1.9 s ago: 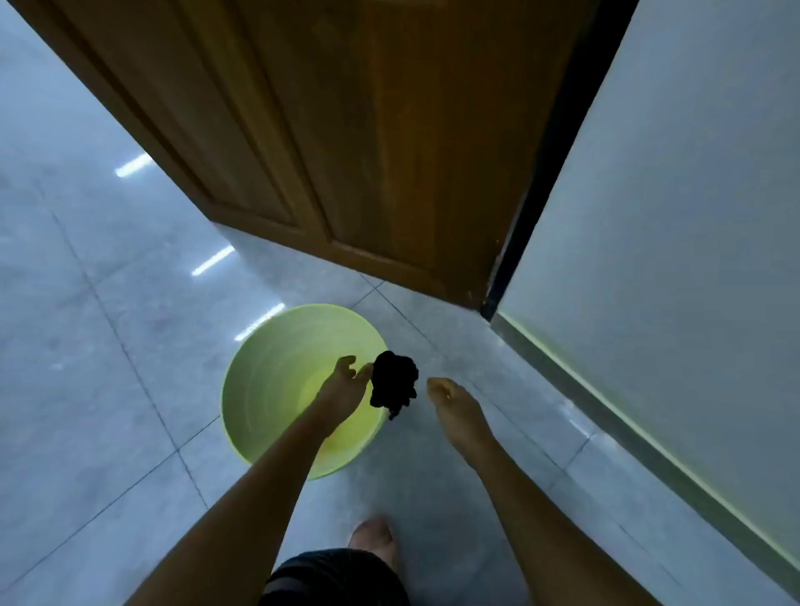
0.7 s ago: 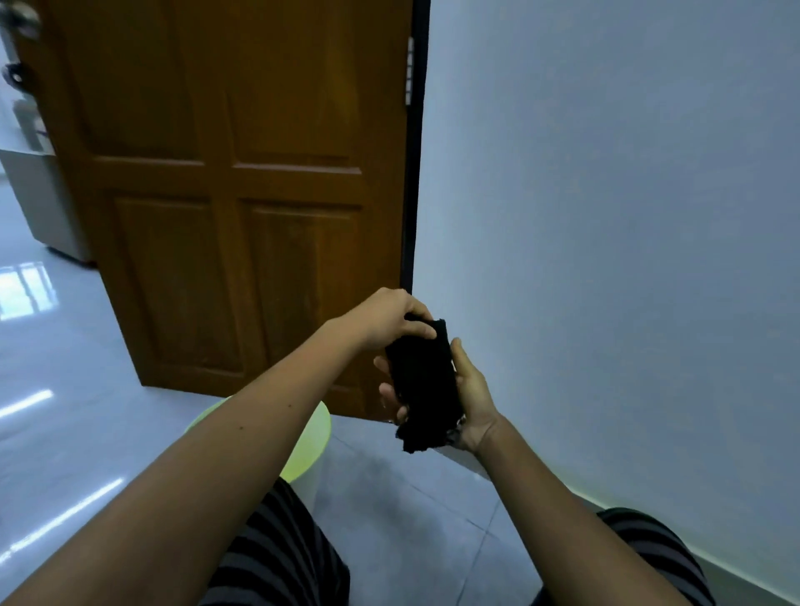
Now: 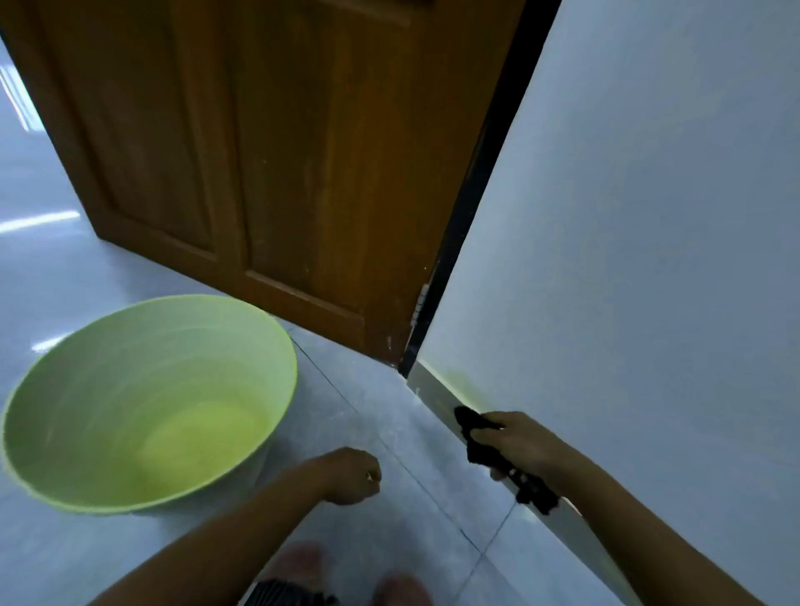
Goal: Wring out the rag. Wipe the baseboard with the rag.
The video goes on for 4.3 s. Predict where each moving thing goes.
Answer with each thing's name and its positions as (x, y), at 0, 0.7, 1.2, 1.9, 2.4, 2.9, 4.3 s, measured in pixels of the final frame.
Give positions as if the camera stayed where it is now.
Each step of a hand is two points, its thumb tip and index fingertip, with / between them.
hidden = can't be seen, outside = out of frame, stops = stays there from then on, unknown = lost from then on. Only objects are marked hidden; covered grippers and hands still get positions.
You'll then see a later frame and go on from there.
black rag: (502, 462) (452, 399) (436, 368) (454, 391) (461, 399) (482, 431) (564, 516)
left hand: (379, 482)/(375, 475) (396, 468)/(387, 426) (396, 470)/(389, 427) (396, 470)/(389, 428) (396, 471)/(388, 428) (418, 487)/(421, 446) (492, 572)/(488, 512)
right hand: (475, 427)/(474, 439) (446, 420)/(432, 402) (422, 390)/(409, 369) (436, 411)/(428, 394) (444, 419)/(437, 401) (480, 446)/(471, 430) (557, 533)/(541, 503)

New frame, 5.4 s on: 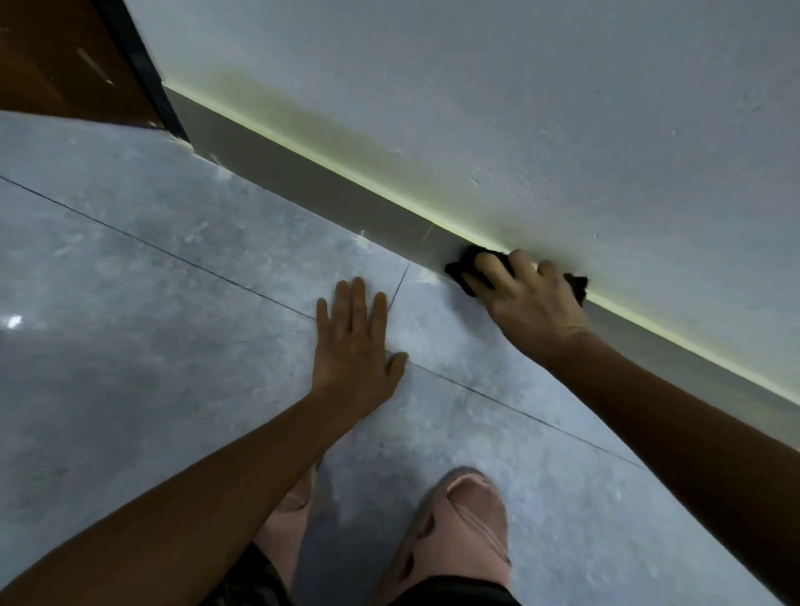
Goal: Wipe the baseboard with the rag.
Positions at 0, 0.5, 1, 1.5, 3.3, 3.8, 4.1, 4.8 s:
black rag: (510, 267) (579, 299) (678, 350) (682, 372) (665, 376) (691, 403) (716, 408) (777, 427)
left hand: (405, 347)/(379, 286) (462, 379)/(469, 325) (461, 381)/(471, 325) (481, 400)/(474, 324) (576, 427)/(580, 367) (598, 448)/(607, 387) (603, 449)/(623, 395) (634, 472)/(658, 420)
right hand: (504, 296)/(472, 271) (573, 324)/(537, 300) (691, 369)/(639, 332) (679, 393)/(642, 351) (690, 377)/(681, 384) (712, 402)/(699, 392) (744, 416)/(721, 403) outside/(791, 423)

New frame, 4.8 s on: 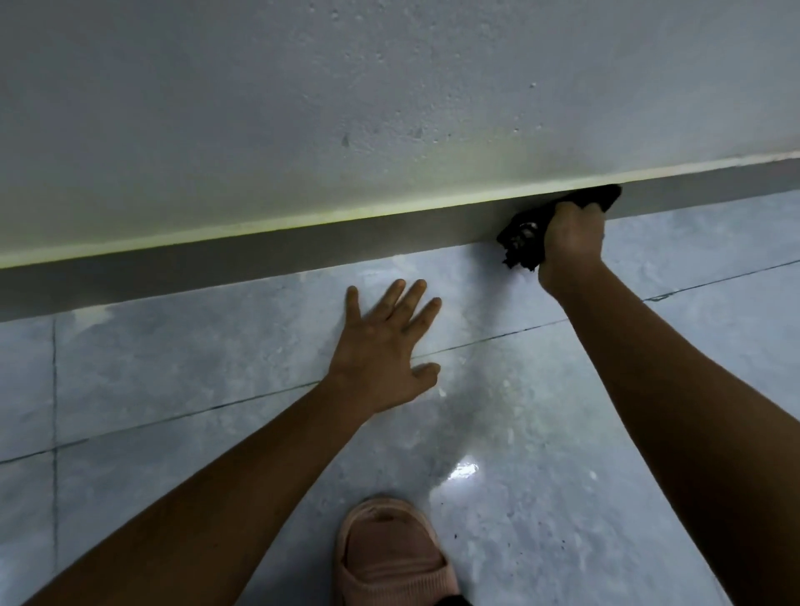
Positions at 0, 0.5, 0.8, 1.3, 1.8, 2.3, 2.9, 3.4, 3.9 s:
black rag: (544, 221) (564, 236) (561, 233) (545, 244) (513, 251) (528, 256) (494, 261) (474, 263) (509, 258)
left hand: (439, 358)/(436, 291) (441, 360)/(438, 290) (440, 358)/(437, 291) (393, 347)/(379, 284) (389, 353)/(376, 290) (388, 354)/(377, 291) (360, 369)/(333, 298) (359, 367)/(331, 297) (251, 376)/(204, 315)
right hand: (561, 213)/(555, 208) (587, 226)/(571, 225) (584, 222)/(577, 221) (540, 255)/(545, 244) (526, 273)/(504, 243) (508, 262)/(547, 238) (471, 274)/(513, 235) (441, 274)/(492, 238) (481, 261)/(534, 240)

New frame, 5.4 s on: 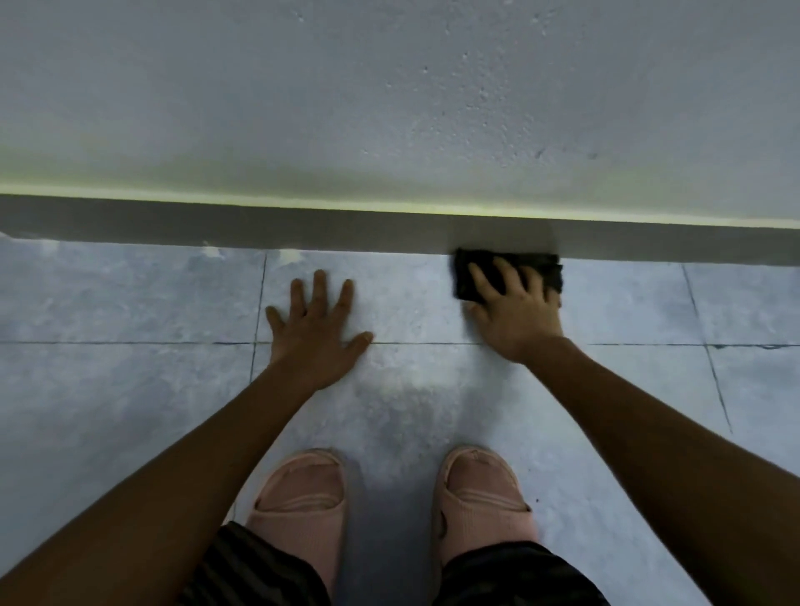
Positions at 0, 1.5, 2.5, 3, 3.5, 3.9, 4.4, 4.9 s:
black rag: (506, 274) (320, 259) (295, 258) (195, 257) (207, 258) (243, 256) (111, 255) (36, 253)
left hand: (369, 329)/(345, 277) (200, 326)/(164, 281) (135, 329)/(88, 293) (126, 334)/(85, 293) (127, 334)/(83, 293) (86, 341)/(32, 306) (57, 342)/outside (11, 351)/outside
right hand: (471, 301)/(477, 263) (303, 290)/(298, 253) (299, 289)/(284, 255) (206, 276)/(174, 244) (217, 274)/(188, 243) (261, 280)/(229, 249) (125, 267)/(99, 242) (52, 259)/(40, 240)

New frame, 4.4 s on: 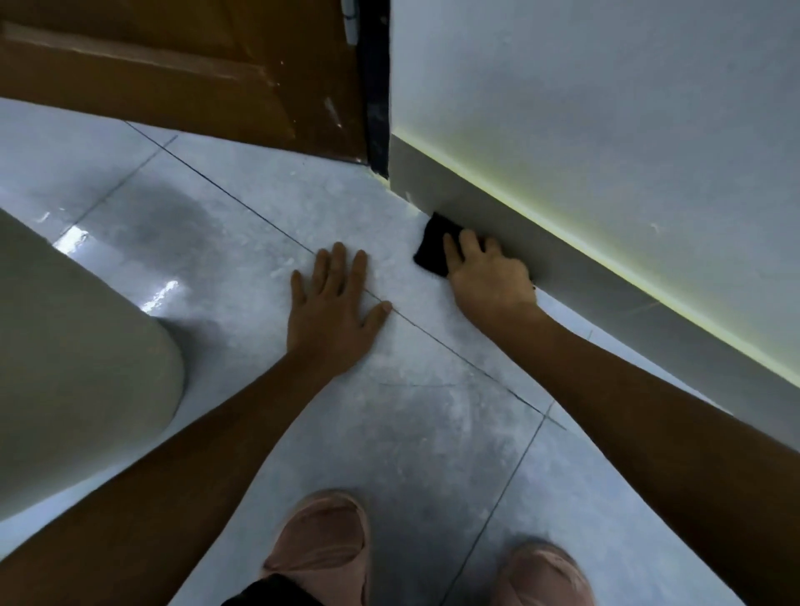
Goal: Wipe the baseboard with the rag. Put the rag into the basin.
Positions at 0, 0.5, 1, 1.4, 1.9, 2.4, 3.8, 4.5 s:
black rag: (460, 250) (405, 214) (446, 240) (386, 231) (406, 245) (502, 277) hidden hidden
left hand: (386, 302)/(359, 248) (351, 288)/(315, 233) (349, 292)/(314, 233) (352, 295)/(317, 234) (354, 300)/(317, 236) (440, 331)/(420, 277) unknown
right hand: (467, 269)/(455, 231) (417, 228)/(410, 203) (457, 260)/(452, 228) (394, 255)/(373, 213) (419, 274)/(396, 228) (512, 305)/(494, 259) unknown

